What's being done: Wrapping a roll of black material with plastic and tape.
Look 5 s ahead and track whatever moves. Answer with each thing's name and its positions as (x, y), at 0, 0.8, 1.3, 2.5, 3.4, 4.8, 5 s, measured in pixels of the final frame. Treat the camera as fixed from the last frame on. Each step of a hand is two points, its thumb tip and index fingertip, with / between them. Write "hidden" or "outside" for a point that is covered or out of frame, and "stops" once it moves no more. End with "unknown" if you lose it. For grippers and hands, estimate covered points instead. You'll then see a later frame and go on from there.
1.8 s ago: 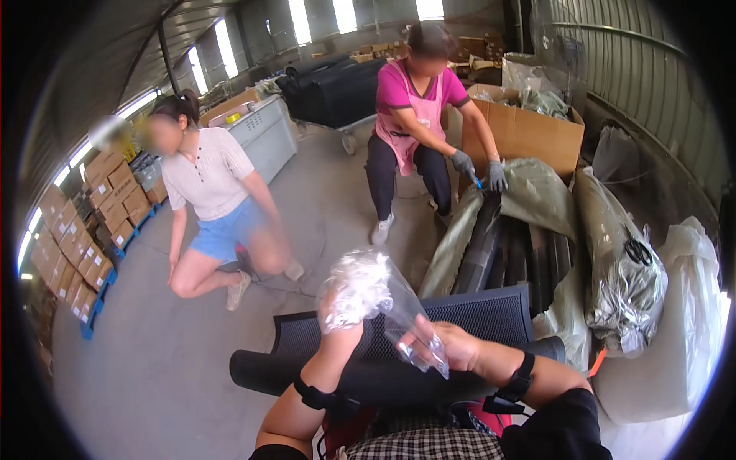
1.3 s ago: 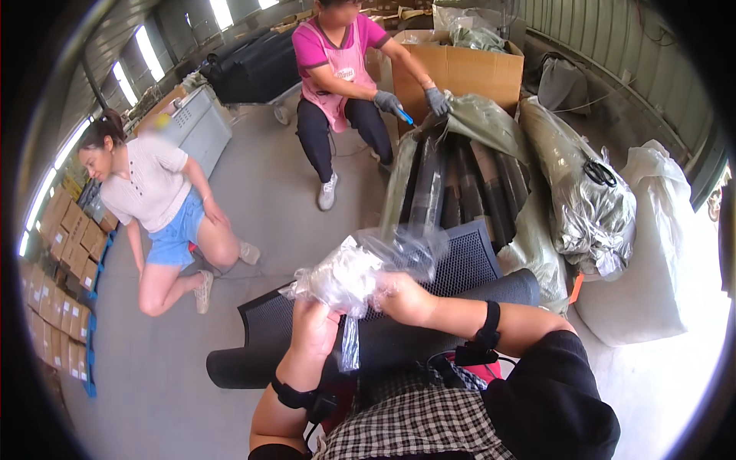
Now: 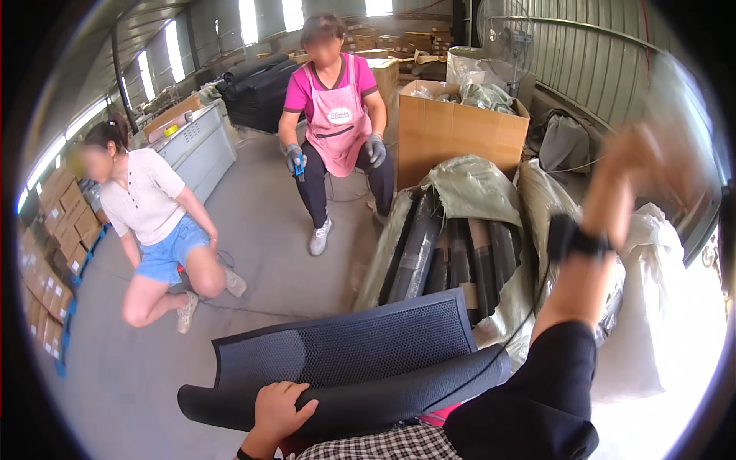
rolled black rubber mat: (351, 370) (346, 376) (327, 379) (301, 371) (332, 400) (360, 361) (402, 321)
left hand: (315, 403)/(305, 387) (301, 397)/(294, 383) (260, 435)/(258, 434) (316, 359)/(331, 351) (290, 382)/(308, 367) (368, 356)/(390, 360) (380, 324)/(408, 330)
right hand: (625, 105)/(637, 108) (478, 357)/(484, 343) (470, 323)/(479, 318) (401, 367)/(377, 330) (405, 397)/(379, 348) (443, 419)/(443, 374) (464, 395)/(472, 353)

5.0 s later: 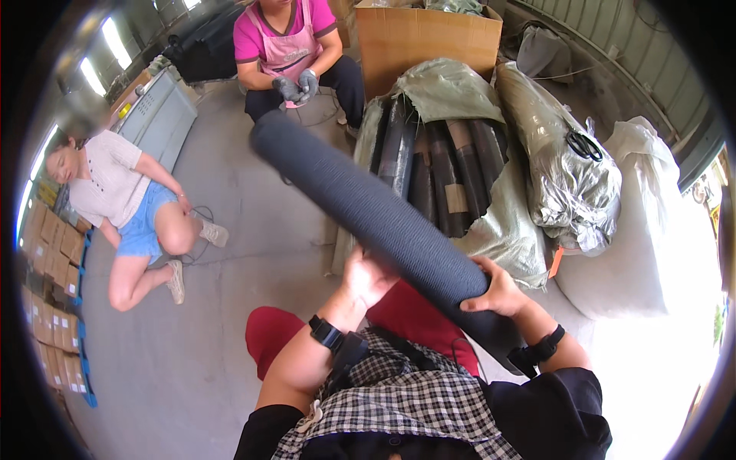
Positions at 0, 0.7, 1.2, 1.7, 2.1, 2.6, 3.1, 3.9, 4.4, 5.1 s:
rolled black rubber mat: (385, 227) (418, 176) (416, 183) (414, 194) stops
left hand: (364, 237)/(396, 240) (277, 290)/(290, 279) (243, 304)/(250, 292) (249, 290)/(282, 271) (244, 285)/(287, 255) (349, 296)/(345, 263) (304, 283)/(329, 266) (344, 307)/(349, 309) stops
right hand: (467, 308)/(469, 260) (425, 237)/(436, 202) (425, 241)/(429, 212) (365, 268)/(365, 279) (315, 303)/(301, 267) (328, 266)/(297, 285) (331, 306)/(314, 284) (362, 299)/(363, 294) unknown

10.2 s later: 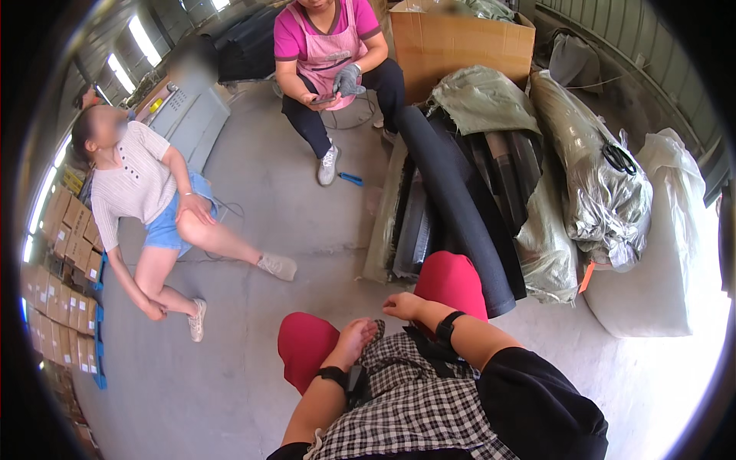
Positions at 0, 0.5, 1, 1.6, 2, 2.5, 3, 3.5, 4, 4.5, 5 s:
left hand: (365, 320)/(370, 319) (365, 320)/(370, 319) (362, 321)/(368, 319) (365, 319)/(370, 318) (372, 321)/(374, 321) (374, 324)/(374, 324) (374, 325)/(373, 325) (375, 323)/(374, 324) (388, 321)/(389, 323) stops
right hand: (385, 311)/(385, 306) (384, 311)/(385, 306) (382, 311)/(383, 307) (379, 314)/(380, 308) (381, 324)/(384, 317) (380, 324)/(384, 316) (378, 326)/(384, 316) (380, 324)/(387, 315) (392, 321)/(397, 316) stops

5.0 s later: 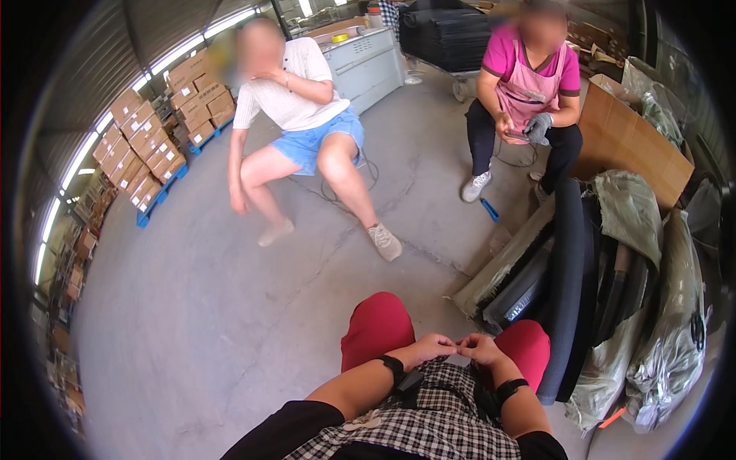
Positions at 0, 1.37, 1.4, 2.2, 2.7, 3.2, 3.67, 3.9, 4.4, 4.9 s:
left hand: (456, 349)/(455, 350) (454, 349)/(452, 350) (454, 348)/(452, 350) (453, 346)/(451, 348) (446, 344)/(445, 346) (442, 340)/(441, 340) stops
right hand: (459, 351)/(463, 349) (455, 350)/(460, 346) (455, 351)/(460, 346) (454, 349)/(461, 345) (446, 348)/(453, 343) (445, 341)/(451, 338) unknown

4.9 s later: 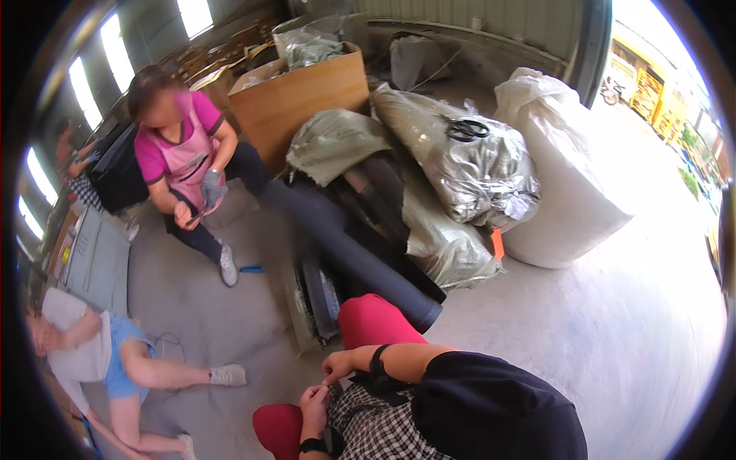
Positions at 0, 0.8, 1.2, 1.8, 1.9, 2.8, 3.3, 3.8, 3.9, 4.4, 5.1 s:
left hand: (323, 388)/(323, 388) (329, 383)/(333, 383) (330, 377)/(332, 377) (332, 375)/(335, 375) (330, 378)/(332, 377) (317, 363)/(319, 364) (309, 370)/(312, 371) (313, 387)/(316, 385) (315, 387)/(318, 385) (322, 385)/(325, 381) (327, 383)/(330, 379)
right hand: (326, 386)/(329, 376) (335, 383)/(338, 373) (335, 373)/(340, 365) (333, 371)/(339, 364) (330, 373)/(337, 367) (397, 323)/(402, 300) (404, 318)/(411, 327) (425, 328)/(432, 331) (426, 326)/(432, 329) (432, 310)/(432, 316) (440, 296)/(435, 312)

